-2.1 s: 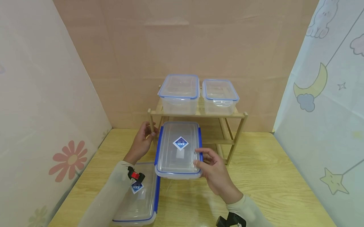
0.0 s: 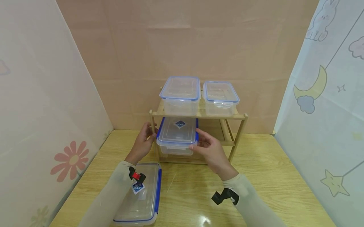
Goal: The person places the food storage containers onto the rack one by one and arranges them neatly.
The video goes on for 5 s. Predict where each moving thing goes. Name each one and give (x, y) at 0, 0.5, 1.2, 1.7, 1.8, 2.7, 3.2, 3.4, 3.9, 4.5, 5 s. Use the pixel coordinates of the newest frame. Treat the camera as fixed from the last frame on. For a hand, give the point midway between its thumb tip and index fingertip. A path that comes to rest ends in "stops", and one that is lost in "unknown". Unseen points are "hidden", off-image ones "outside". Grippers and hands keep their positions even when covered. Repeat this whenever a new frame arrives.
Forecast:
right hand: (196, 139) (196, 136) (197, 136) (197, 144) (198, 146) (187, 166) (178, 177) (174, 182) (163, 196) (155, 210) (154, 210)

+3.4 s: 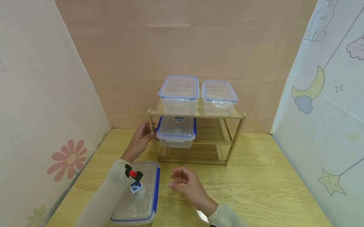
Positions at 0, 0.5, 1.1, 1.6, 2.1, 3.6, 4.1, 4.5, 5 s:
clear food container with dark blue clips and diamond label: (136, 193) (136, 193) (136, 193) (136, 193) (136, 193) (154, 189) (164, 189) (171, 192) (183, 191)
right hand: (172, 181) (161, 196) (153, 209) (152, 209) (152, 207) (171, 196) (182, 197) (191, 200) (205, 199)

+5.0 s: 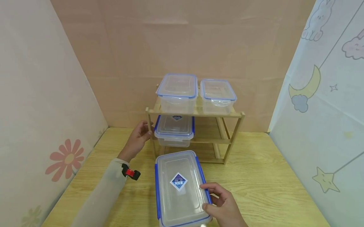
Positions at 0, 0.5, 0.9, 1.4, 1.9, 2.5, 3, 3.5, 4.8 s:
clear food container with dark blue clips and diamond label: (181, 190) (199, 183) (213, 174) (221, 161) (219, 150) (217, 142) (216, 140) (216, 137) (215, 130)
right hand: (204, 198) (223, 194) (238, 185) (246, 173) (242, 159) (238, 150) (237, 145) (237, 141) (238, 138)

